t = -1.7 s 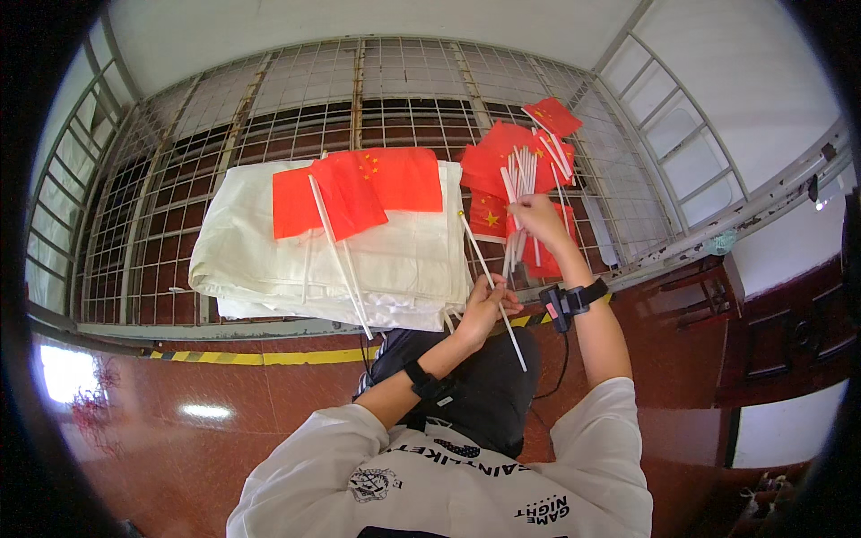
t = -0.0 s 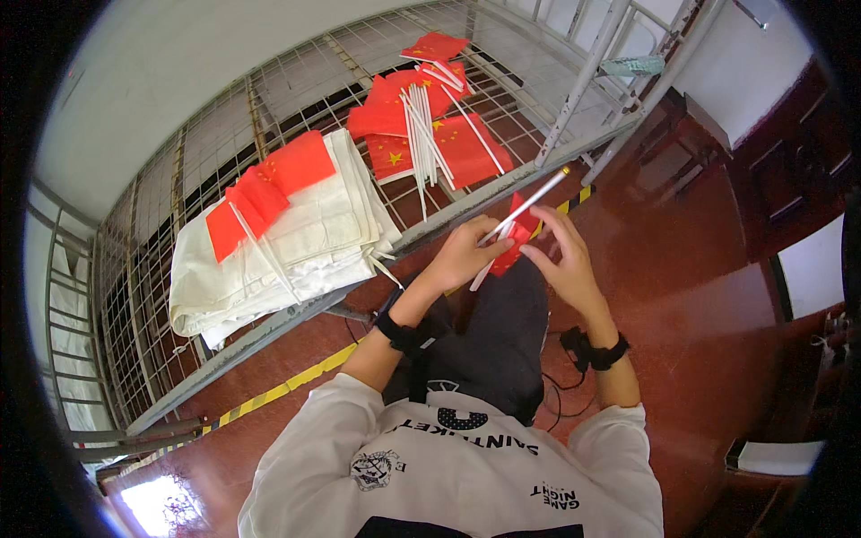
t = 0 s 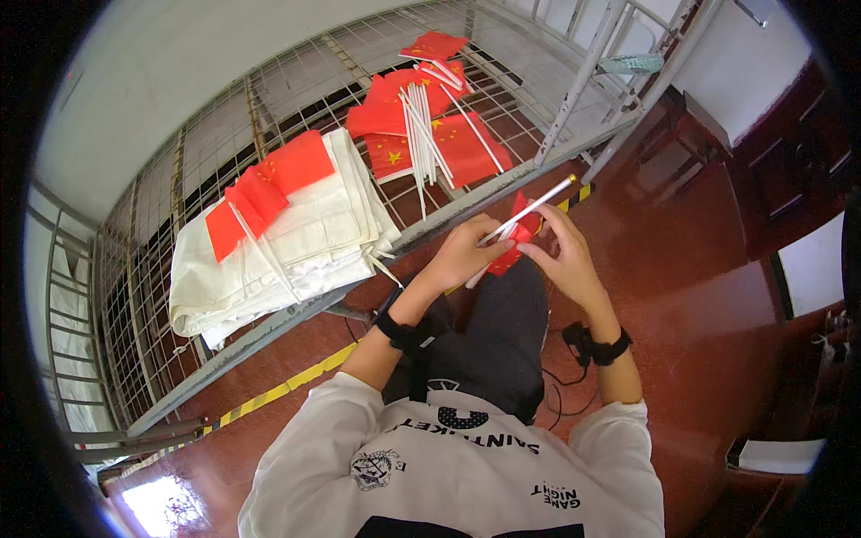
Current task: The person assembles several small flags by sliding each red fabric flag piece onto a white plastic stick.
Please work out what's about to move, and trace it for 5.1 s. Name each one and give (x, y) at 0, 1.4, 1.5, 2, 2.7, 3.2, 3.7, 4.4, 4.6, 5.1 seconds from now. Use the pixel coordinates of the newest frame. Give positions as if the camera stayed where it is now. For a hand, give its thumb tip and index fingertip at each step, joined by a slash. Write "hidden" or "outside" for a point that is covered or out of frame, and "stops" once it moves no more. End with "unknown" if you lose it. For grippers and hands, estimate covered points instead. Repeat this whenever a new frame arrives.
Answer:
white plastic stick: (521, 217) (532, 241) (530, 243) (580, 227) (579, 238) (579, 242) (589, 249) (606, 268) (605, 267) (536, 269)
small red fabric flag: (514, 235) (507, 279) (508, 275) (492, 279) (480, 280) (479, 271) (482, 290) (492, 289) (490, 290) (497, 296)
left hand: (506, 241)/(506, 232) (511, 273)/(510, 269) (504, 271)/(503, 269) (477, 261)/(485, 255) (469, 254)/(473, 248) (471, 259)/(476, 253) (485, 273)/(488, 269) (491, 275)/(499, 269) (493, 277)/(501, 270) (504, 279)/(512, 268)
right hand: (525, 247)/(532, 216) (537, 223)/(533, 223) (541, 223)/(537, 230) (673, 211)/(658, 220) (667, 222)/(656, 229) (665, 221)/(653, 230) (670, 232)/(659, 236) (681, 260)/(672, 264) (672, 256)/(662, 263) (603, 251)/(609, 224)

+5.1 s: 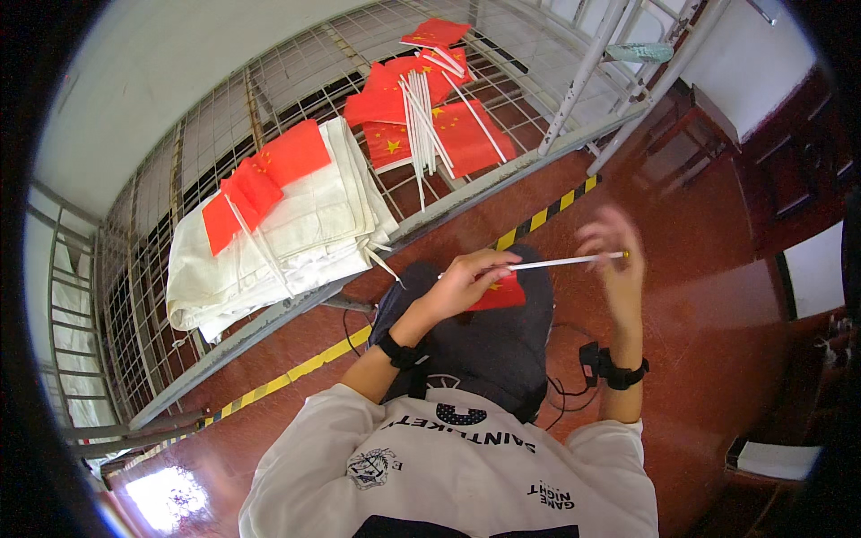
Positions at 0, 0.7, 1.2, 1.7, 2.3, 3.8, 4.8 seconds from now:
white plastic stick: (538, 265) (401, 253) (308, 245) (255, 240) hidden (241, 235) (241, 235)
small red fabric flag: (498, 292) (500, 281) (368, 193) (250, 184) stops
white plastic stick: hidden hidden hidden hidden hidden (354, 171) (400, 177)
small red fabric flag: hidden hidden hidden hidden hidden (369, 74) (532, 242)
left hand: (505, 274)/(515, 262) (501, 252)/(501, 235) (314, 207)/(302, 176) (249, 197)/(224, 181) (277, 200)/(256, 179) (367, 188)/(377, 179) (477, 226)/(445, 209)
right hand: (609, 248)/(617, 219) (511, 272)/(520, 234) (480, 180)/(473, 183) (450, 150)/(463, 150) (463, 143)/(466, 145) (371, 69)/(380, 83) (603, 208)/(582, 198)

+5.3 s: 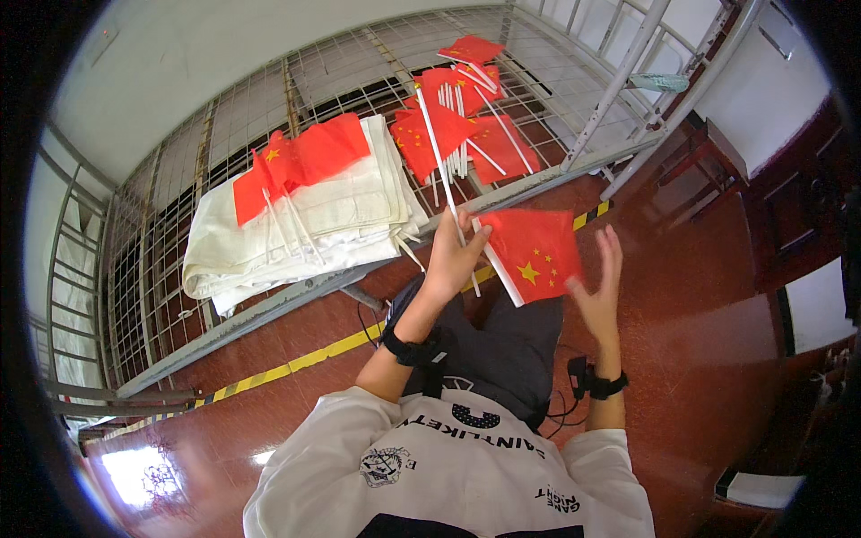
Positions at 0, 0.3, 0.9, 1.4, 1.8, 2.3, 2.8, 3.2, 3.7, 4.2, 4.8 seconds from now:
white plastic stick: (447, 188) (463, 192) (563, 242) (618, 256) (615, 260) (612, 266) (559, 279) (501, 259) (495, 240) (287, 186) (287, 203)
small red fabric flag: (530, 253) (518, 255) (507, 312) (494, 292) (486, 298) (497, 295) (515, 304) (544, 295) (551, 271) (351, 97) (316, 165)
left hand: (489, 227)/(467, 226) (495, 236)/(486, 229) (517, 285)/(508, 274) (498, 267)/(502, 259) (500, 272)/(503, 268) (503, 275)/(507, 269) (521, 285)/(525, 275) (565, 283)/(570, 274) (556, 245)/(555, 229) (288, 172)/(273, 132) (304, 204)/(292, 206)
right hand: (577, 268)/(595, 238) (539, 278)/(529, 264) (535, 267)/(531, 239) (639, 248)/(624, 252) unknown

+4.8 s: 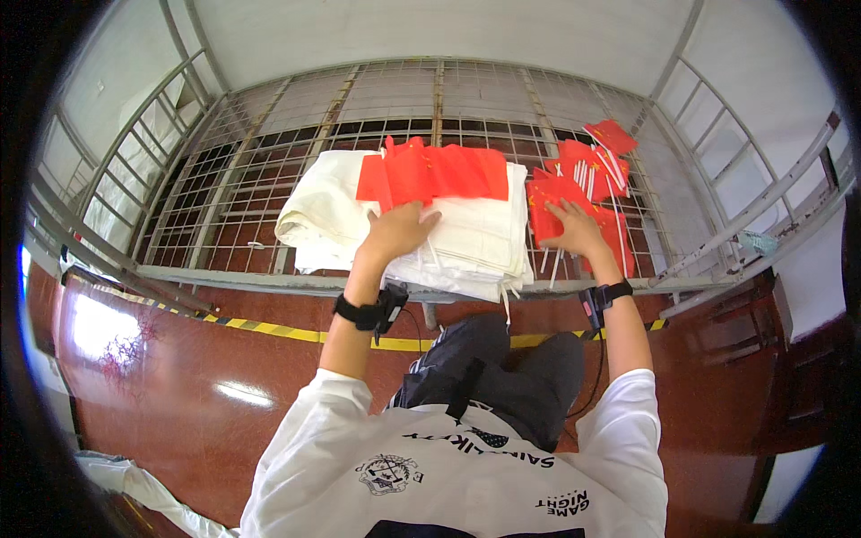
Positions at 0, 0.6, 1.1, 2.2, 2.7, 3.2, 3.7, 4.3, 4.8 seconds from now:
small red fabric flag: (557, 196) (564, 186) (571, 248) (566, 321) (571, 352) (571, 359) (580, 350) (565, 345) (576, 244)
white plastic stick: hidden hidden hidden (673, 257) (689, 320) (692, 344) (644, 338) (566, 299) (492, 263)
left hand: (436, 215)/(419, 210) (450, 255)/(437, 220) (556, 238)/(570, 244) (575, 302)/(580, 301) (586, 328)/(589, 327) (591, 341)/(595, 336) (590, 343)/(594, 335) (580, 316)/(584, 303) (496, 258)/(487, 220)
right hand: (545, 241)/(552, 205) (578, 200)/(581, 196) (591, 288)/(594, 285) (647, 269)/(645, 263) (636, 326)/(642, 320) (606, 346)/(609, 332) (740, 371)/(745, 305) (593, 329)/(623, 291) (627, 220)/(635, 202)

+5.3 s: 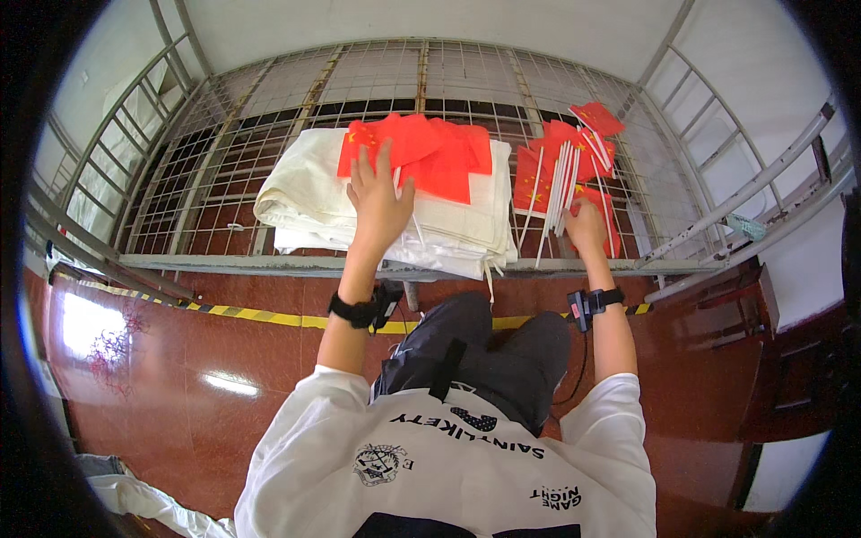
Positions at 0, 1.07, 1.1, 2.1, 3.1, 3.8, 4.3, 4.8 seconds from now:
white plastic stick: hidden (561, 214) (556, 220) (523, 195) (563, 165) (575, 222) (617, 268) (655, 300)
small red fabric flag: (597, 223) (597, 223) (597, 223) (599, 223) (611, 259) (558, 314) (530, 339) (542, 331)
left hand: (407, 185)/(382, 148) (561, 218)/(561, 211) (563, 221)/(563, 214) (530, 210)/(537, 218) (555, 230)/(551, 225) (548, 266)/(545, 251) (569, 305)/(569, 295) (554, 305)/(562, 291)
right hand: (562, 211)/(573, 205) (566, 244)/(571, 223) (561, 252)/(564, 229) (571, 190)/(570, 207) (636, 262)/(621, 257) (580, 326)/(571, 328) (602, 273)/(591, 268) (686, 299)/(670, 297)

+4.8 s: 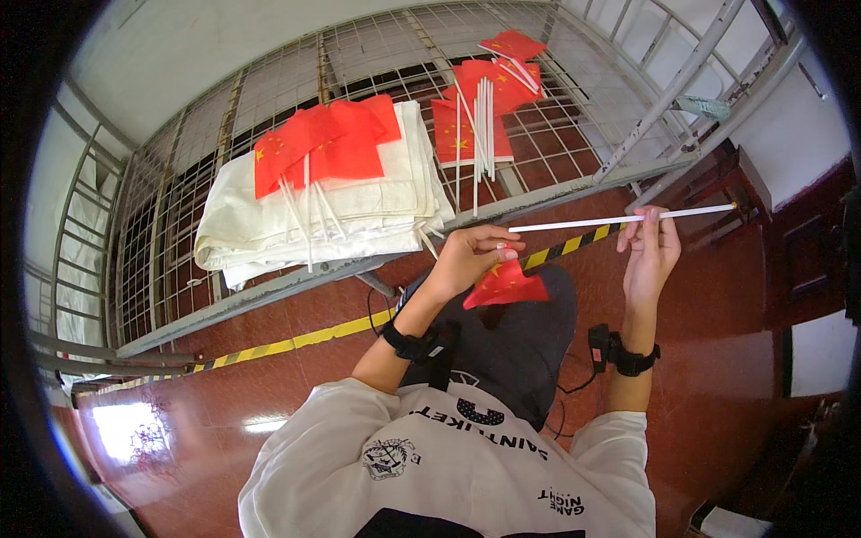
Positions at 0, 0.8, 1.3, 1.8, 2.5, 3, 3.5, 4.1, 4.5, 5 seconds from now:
white plastic stick: (622, 219) (614, 239) (598, 244) (590, 250) (507, 233) (439, 274) (302, 190) (290, 202) stops
small red fabric flag: (506, 285) (499, 287) (487, 298) (490, 305) (498, 285) (474, 272) (303, 111) (297, 127) stops
white plastic stick: hidden hidden hidden hidden hidden hidden hidden hidden (440, 149) (409, 165)
left hand: (511, 254)/(516, 237) (507, 257)/(487, 262) (502, 257)/(492, 269) (511, 268)/(496, 273) (528, 231)/(511, 237) (448, 186)/(459, 179) (264, 120)/(268, 110) (301, 133)/(280, 110) (422, 165)/(417, 148) (414, 160)/(411, 161)
right hand: (657, 208)/(638, 211) (649, 231)/(630, 230) (618, 233)/(604, 234) (563, 252)/(552, 251) (518, 238)/(506, 198) (494, 234)/(490, 217) (498, 131)/(502, 132) (498, 146)/(509, 154) (463, 181)/(467, 184) (529, 96)/(533, 94)

